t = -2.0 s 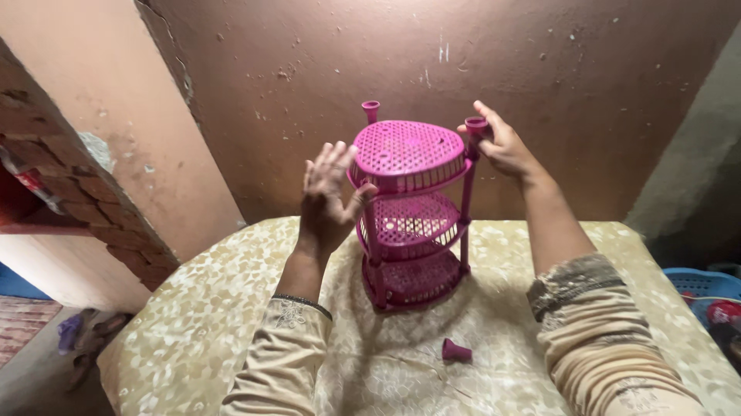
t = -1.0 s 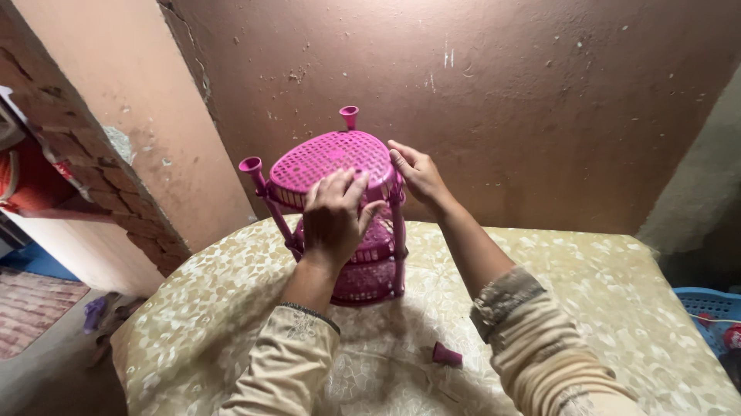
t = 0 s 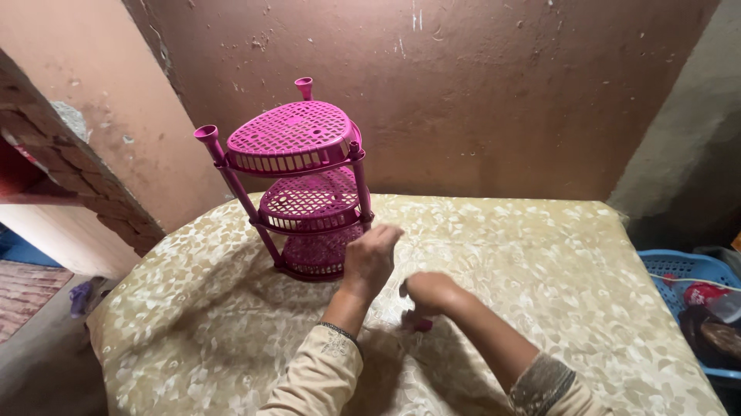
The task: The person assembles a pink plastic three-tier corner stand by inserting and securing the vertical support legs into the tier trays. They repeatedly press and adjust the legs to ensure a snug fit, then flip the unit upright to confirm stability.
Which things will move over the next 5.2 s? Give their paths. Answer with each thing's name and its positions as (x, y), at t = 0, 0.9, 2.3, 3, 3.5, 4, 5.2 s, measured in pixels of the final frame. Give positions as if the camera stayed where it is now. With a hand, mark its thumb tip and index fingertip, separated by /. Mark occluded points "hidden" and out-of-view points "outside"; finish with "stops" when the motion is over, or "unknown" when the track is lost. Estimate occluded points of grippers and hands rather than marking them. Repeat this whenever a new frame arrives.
pink three-tier corner stand: (303, 194) (306, 192) (305, 186) (299, 181) stops
small pink flared plastic foot: (419, 322) (348, 121) (347, 124) (341, 116) (338, 121) stops
left hand: (398, 233)/(400, 234) (366, 145)/(331, 130) (351, 135)/(337, 140) (353, 136)/(337, 142) (347, 140)/(336, 141) stops
right hand: (414, 321)/(408, 296) (344, 120)/(335, 94) (341, 124)/(348, 108) (339, 115)/(340, 100) (341, 116)/(331, 95) (333, 124)/(326, 101) (326, 124)/(326, 108)

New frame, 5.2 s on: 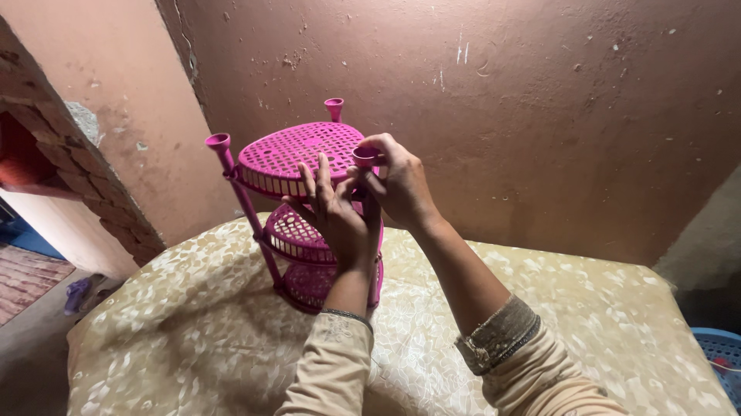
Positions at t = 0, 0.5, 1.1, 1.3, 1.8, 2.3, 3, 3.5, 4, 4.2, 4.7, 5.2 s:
pink three-tier corner stand: (315, 217) (344, 211) stops
small pink flared plastic foot: (366, 162) (348, 167) (350, 167) (356, 169) (349, 168) stops
left hand: (375, 181)/(359, 182) (362, 192)/(349, 184) stops
right hand: (358, 162)/(360, 145) (344, 171)/(343, 152) (347, 174)/(347, 155) (344, 175)/(354, 153) (343, 166)/(355, 158) (345, 162)/(349, 152) (342, 161)/(347, 153) (343, 159)/(338, 146) (343, 160)/(351, 141) (351, 154)/(341, 151) (352, 149)/(344, 129) (347, 158)/(349, 151)

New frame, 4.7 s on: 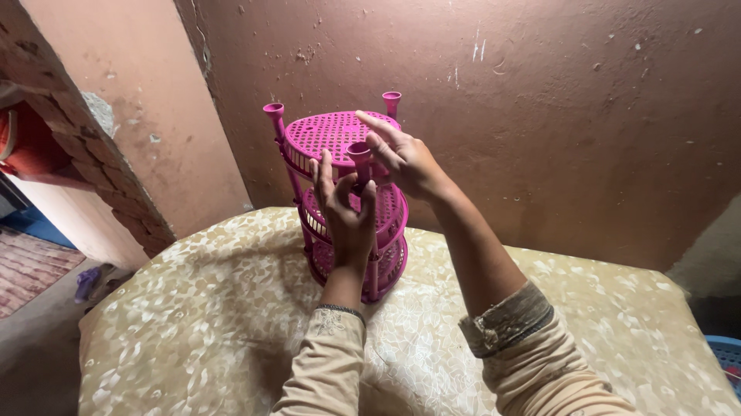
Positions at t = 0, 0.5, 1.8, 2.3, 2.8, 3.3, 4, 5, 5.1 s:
right hand: (365, 140)/(358, 120) (360, 149)/(362, 143) (357, 155)/(363, 145) (363, 146)/(355, 134) (346, 158)/(370, 137) (353, 153)/(362, 144) (352, 156)/(366, 149) (353, 150)/(361, 118) (356, 147)/(354, 126)

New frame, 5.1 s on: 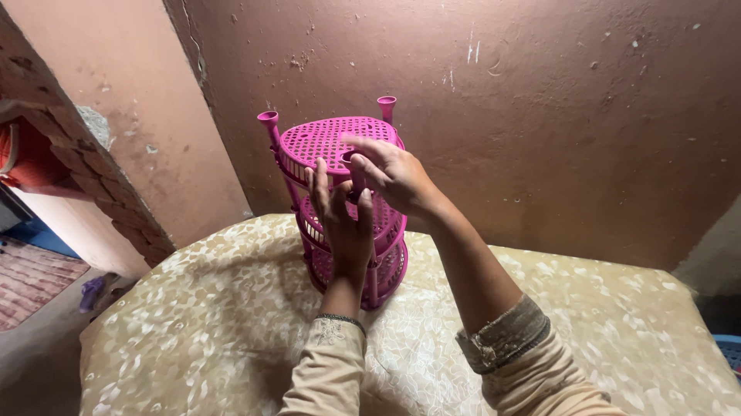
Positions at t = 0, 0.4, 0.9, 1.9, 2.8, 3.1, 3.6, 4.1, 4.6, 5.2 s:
small pink flared plastic foot: (355, 171) (356, 167) (365, 154) (364, 161) (363, 165) stops
right hand: (351, 156)/(349, 134) (337, 171)/(359, 157) (369, 160)/(370, 145) (363, 168)/(369, 148) (358, 159)/(358, 147) (357, 168)/(352, 148) (353, 159)/(351, 141) (354, 160)/(362, 147) (349, 159)/(363, 152) (348, 158)/(366, 155)

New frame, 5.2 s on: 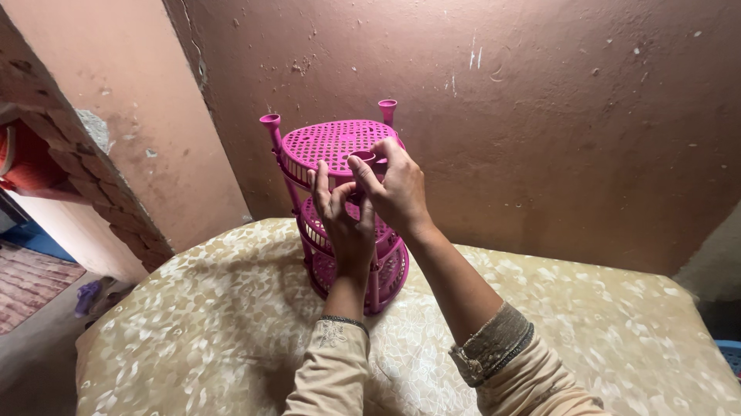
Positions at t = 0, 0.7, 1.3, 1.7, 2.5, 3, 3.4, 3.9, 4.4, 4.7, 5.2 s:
right hand: (351, 159)/(370, 157) (349, 162)/(362, 155) (349, 160)/(360, 154) (349, 163)/(365, 141) (352, 162)/(359, 156) (363, 154)/(353, 146) (354, 158)/(364, 147) (358, 148)/(354, 149) (353, 168)/(349, 150) (338, 69)/(332, 20) (288, 102)/(285, 48)

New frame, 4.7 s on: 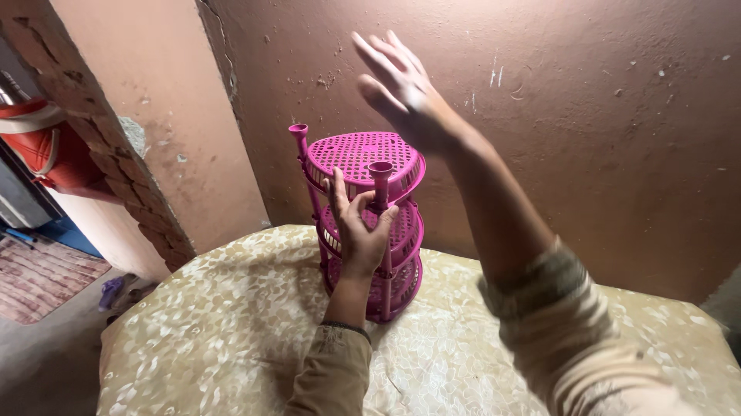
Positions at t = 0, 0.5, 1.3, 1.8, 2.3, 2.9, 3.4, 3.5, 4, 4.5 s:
right hand: (368, 88)/(364, 43) (320, 116)/(318, 67) (320, 165)/(320, 111) (321, 173)/(321, 121) (354, 175)/(373, 136) (382, 182)/(379, 171) (379, 180)/(381, 164) (380, 183)/(377, 163) (375, 174)/(373, 164) (374, 176)/(371, 164)

